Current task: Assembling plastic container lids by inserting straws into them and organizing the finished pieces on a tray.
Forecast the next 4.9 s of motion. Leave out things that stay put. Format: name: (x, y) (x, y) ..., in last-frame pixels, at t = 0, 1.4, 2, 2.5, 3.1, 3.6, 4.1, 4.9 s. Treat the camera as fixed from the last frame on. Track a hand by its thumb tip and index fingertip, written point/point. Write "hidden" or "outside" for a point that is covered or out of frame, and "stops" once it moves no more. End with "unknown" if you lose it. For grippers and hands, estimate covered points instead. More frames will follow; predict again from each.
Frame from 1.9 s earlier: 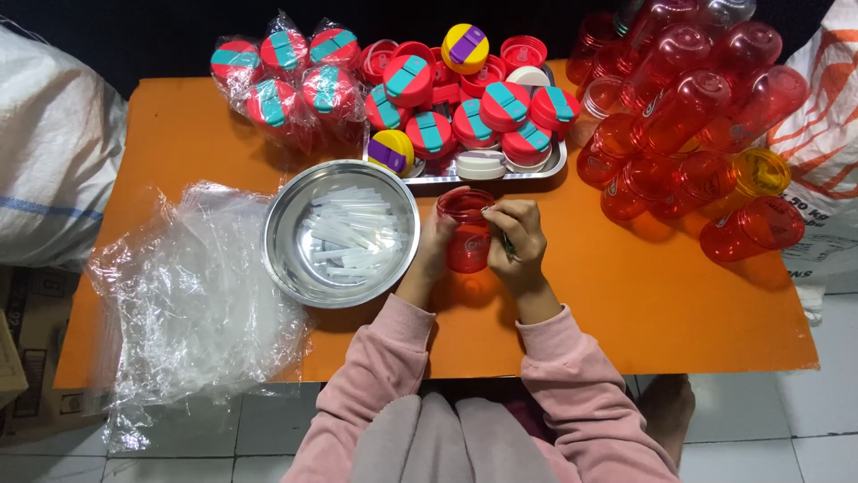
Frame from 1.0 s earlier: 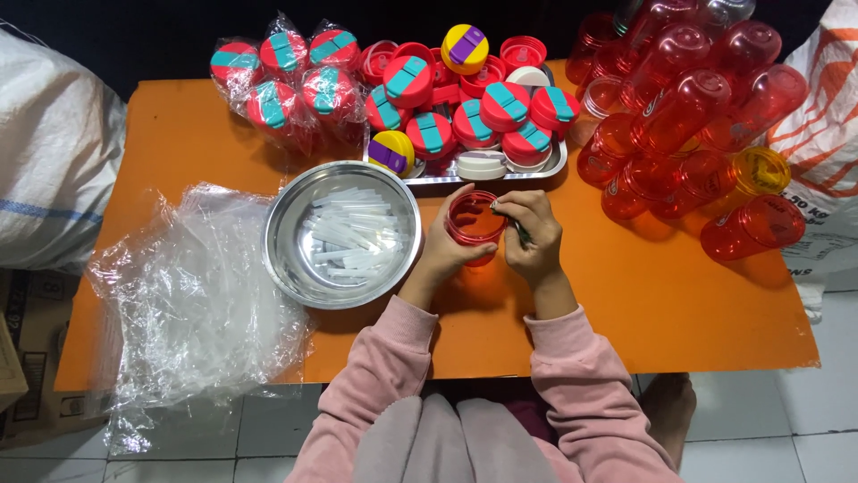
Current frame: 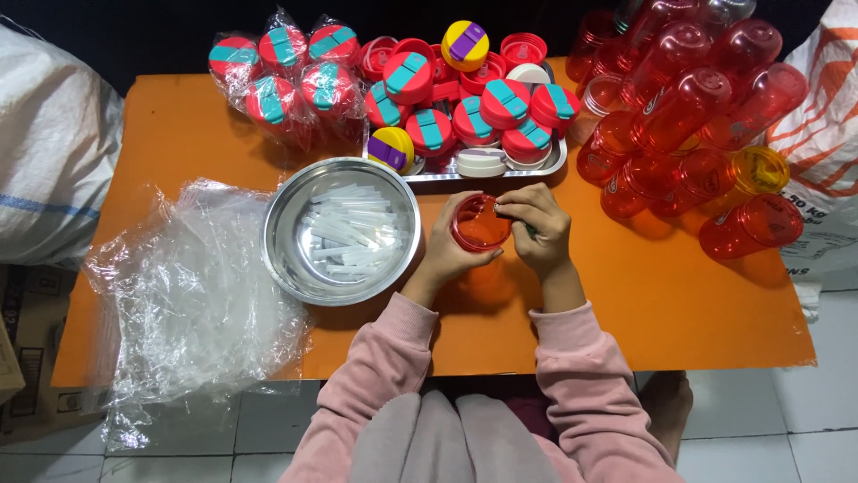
translucent red bottle: (481, 225) (471, 220) (467, 218) (467, 214) (478, 225) (481, 218) stops
green and white patterned cloth: (528, 229) (489, 248) (511, 251) (531, 237) (517, 237) (517, 249) stops
left hand: (506, 254)/(478, 192) (497, 257)/(488, 202) (488, 246)/(464, 185) (494, 240)/(459, 181) (502, 256)/(468, 185) (443, 245)/(444, 229) (405, 242)/(405, 236) (363, 263)/(357, 258)
right hand: (520, 212)/(496, 212) (490, 239)/(455, 239) (500, 229)/(482, 242) (516, 220)/(498, 221) (505, 230)/(516, 209) (525, 207)/(528, 197) (453, 227)/(449, 225) (378, 263)/(373, 250)

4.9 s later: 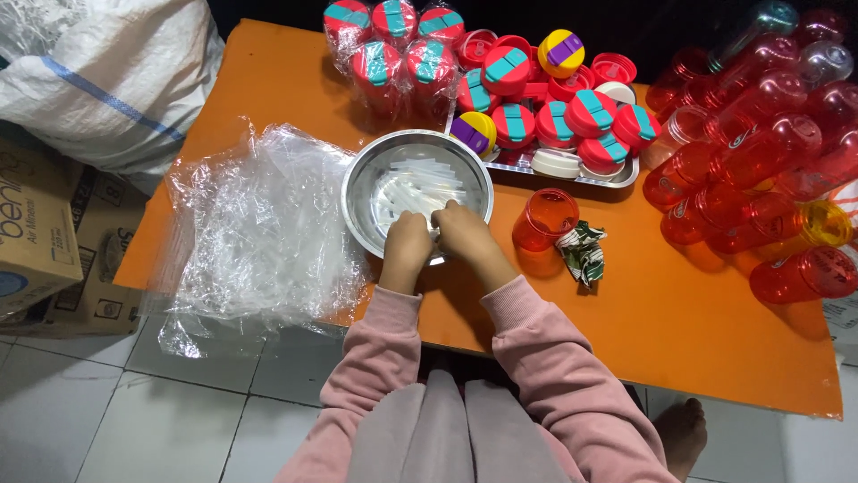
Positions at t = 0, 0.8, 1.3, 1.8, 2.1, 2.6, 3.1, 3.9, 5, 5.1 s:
green and white patterned cloth: (582, 252) (582, 252) (582, 252) (592, 239) (629, 197) (592, 224) (603, 223) (631, 213) (583, 222) (578, 217)
translucent white straw: hidden (479, 217) (551, 153) (566, 157) (574, 173) (587, 187) (598, 198) (585, 204) (557, 191) (557, 188)
left hand: (427, 241)/(421, 235) (485, 225)/(491, 217) (544, 169)/(557, 167) (553, 172)/(563, 184) (562, 183)/(570, 198) (574, 203)/(561, 222) (577, 212)/(562, 228) (571, 209)/(562, 215) (556, 194)/(547, 188) (557, 190)/(552, 184)
right hand: (439, 243)/(437, 231) (474, 207)/(476, 195) (613, 205)/(603, 190) (595, 233)/(580, 220) (619, 198)/(639, 167) (582, 206)/(575, 188) (597, 199)/(587, 197) (623, 191)/(616, 193) (581, 204)/(585, 194) (580, 200)/(581, 193)

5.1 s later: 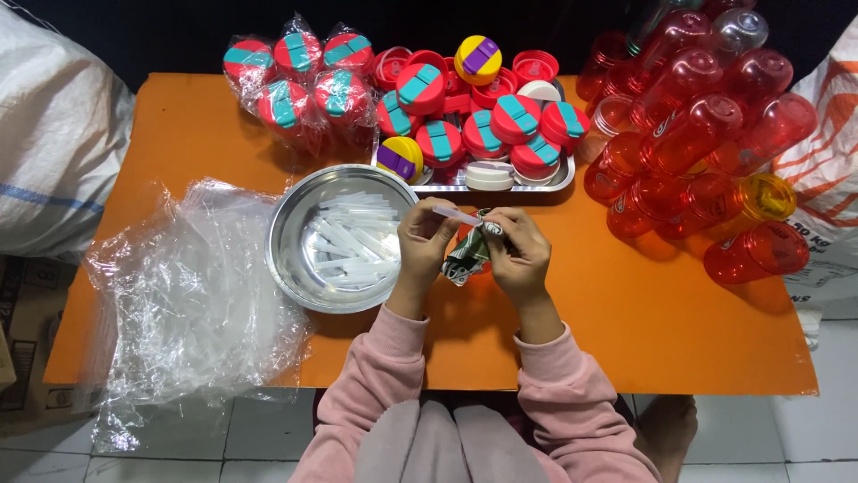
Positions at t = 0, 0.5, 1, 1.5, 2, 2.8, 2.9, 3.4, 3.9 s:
green and white patterned cloth: (469, 252) (474, 253) (484, 260) (527, 261) (508, 231) (478, 259) (477, 260) (515, 240) (483, 256)
translucent white straw: (459, 216) (464, 217) (488, 230) (488, 235) (477, 210) (484, 213) (485, 213) (490, 215) (514, 218)
left hand: (459, 218)/(454, 212) (461, 217)/(461, 206) (487, 236)/(490, 230) (491, 233)/(495, 228) (463, 219)/(474, 224) (478, 230)/(481, 238) (480, 230)/(482, 240) (481, 226)/(473, 219) (480, 227)/(487, 219)
right hand: (483, 226)/(481, 218) (482, 226)/(482, 221) (485, 230)/(490, 219) (525, 227)/(514, 235) (522, 205)/(513, 213) (485, 228)/(487, 223) (484, 230)/(488, 225) (530, 215)/(525, 203) (487, 224)/(492, 219)

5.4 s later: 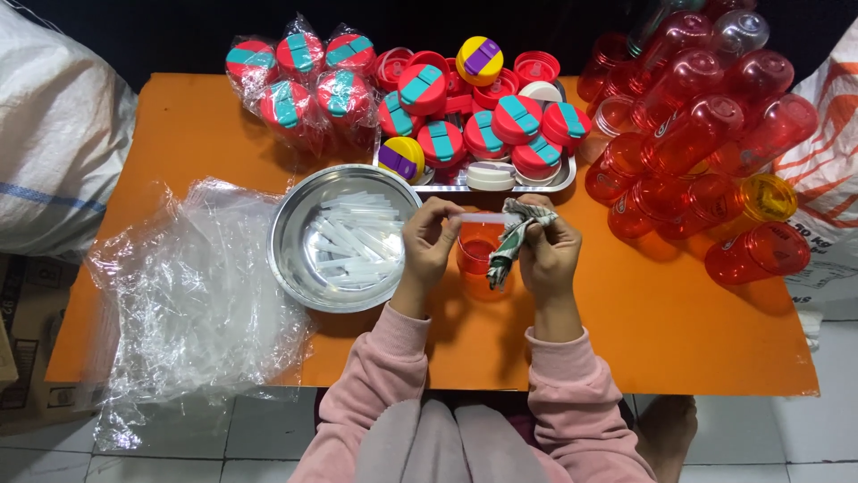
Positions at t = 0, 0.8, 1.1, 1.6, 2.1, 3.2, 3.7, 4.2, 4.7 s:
green and white patterned cloth: (513, 240) (475, 255) (469, 252) (484, 240) (485, 224) (502, 226) (527, 232) (471, 257) (476, 239)
translucent white straw: (484, 217) (465, 217) (449, 207) (463, 181) (475, 197) (487, 215) (486, 211) (458, 218) (432, 210)
left hand: (460, 216)/(463, 211) (450, 212)/(452, 195) (445, 208)/(409, 169) (469, 224)/(450, 181) (463, 211)/(471, 206) (478, 220)/(481, 214) (472, 213)/(473, 205) (439, 208)/(442, 201) (426, 206)/(445, 202)
right hand: (532, 219)/(519, 208) (483, 230)/(485, 222) (473, 228)/(475, 221) (473, 208)/(475, 196) (491, 200)/(502, 183) (517, 195)/(512, 193) (515, 199)/(504, 208) (465, 236)/(467, 228) (490, 211)/(487, 203)

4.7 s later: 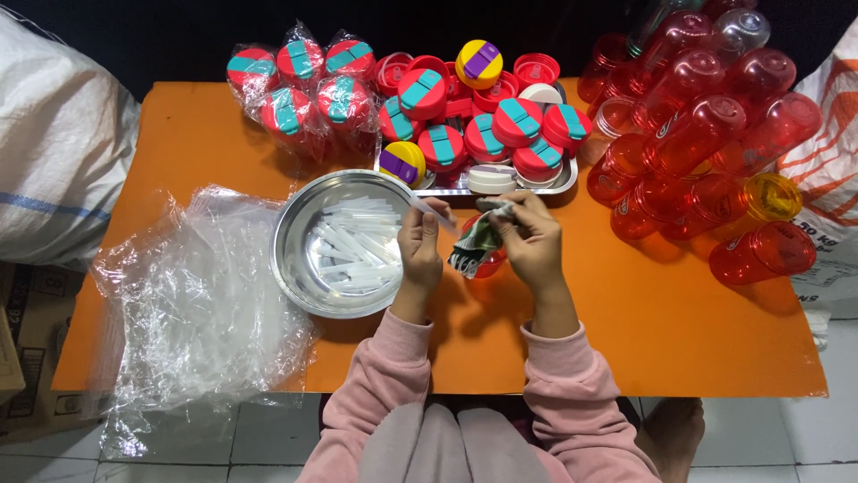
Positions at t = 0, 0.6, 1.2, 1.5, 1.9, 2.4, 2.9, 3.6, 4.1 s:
green and white patterned cloth: (477, 243) (496, 234) (494, 240) (515, 238) (506, 241) (467, 260) (506, 240) (476, 250) (482, 260)
translucent white straw: (433, 215) (487, 217) (480, 227) (481, 226) (480, 219) (488, 213) (483, 220) (447, 221) hidden
left hand: (427, 211)/(445, 206) (471, 227)/(478, 241) (477, 228)/(483, 238) (475, 225)/(479, 231) (467, 218)/(469, 213) (467, 227)/(477, 228) (466, 220)/(473, 230) (444, 215)/(444, 182) (474, 234)/(489, 204)
right hand: (491, 214)/(488, 207) (506, 204)/(501, 204) (505, 209)/(497, 207) (528, 200)/(512, 203) (510, 214)/(499, 211) (462, 232)/(464, 220) (518, 208)/(512, 210) (477, 224)/(478, 207) (475, 226)/(477, 220)

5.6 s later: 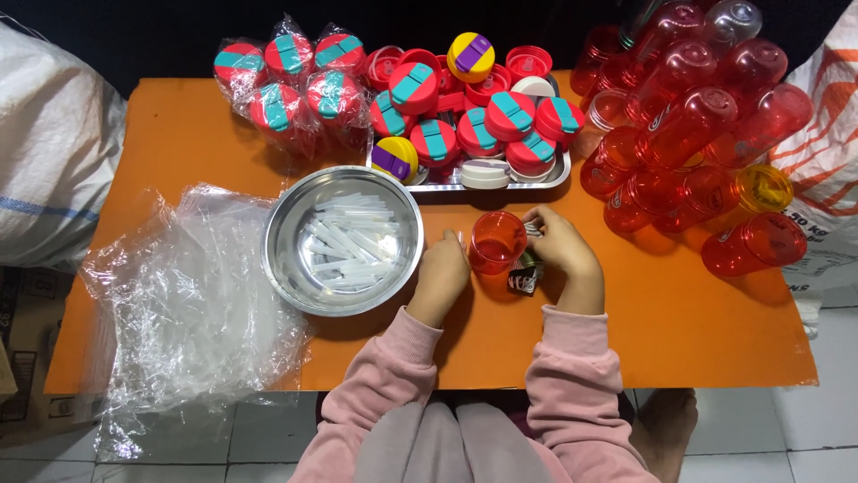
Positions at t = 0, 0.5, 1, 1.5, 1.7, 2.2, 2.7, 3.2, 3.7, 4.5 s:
green and white patterned cloth: (527, 262) (526, 262) (534, 259) (534, 259) (534, 259) (534, 259) (534, 259) (534, 259) (534, 259) (554, 223)
translucent white straw: (461, 243) (464, 251) (467, 260) stops
red lid with teal flip top: (433, 141) (433, 141) (433, 141) (433, 141) (433, 141) (430, 129) (437, 130) (468, 110) (467, 178) (448, 191)
left hand: (462, 244)/(453, 247) (464, 250)/(450, 245) (464, 248)/(452, 255) (456, 180)/(443, 165) (456, 165)/(426, 155) (453, 152)/(419, 151) (457, 157)/(427, 145) (448, 157)/(442, 144) (423, 182)/(454, 159) (402, 189)/(432, 169)
right hand: (521, 245)/(521, 224) (518, 233)/(510, 208) (537, 228)/(515, 204) (503, 165)/(491, 158) (467, 150)/(451, 140) (445, 157)/(430, 122) (453, 150)/(447, 125) (481, 133)/(491, 107) (495, 186)/(491, 170) (542, 220)/(554, 216)

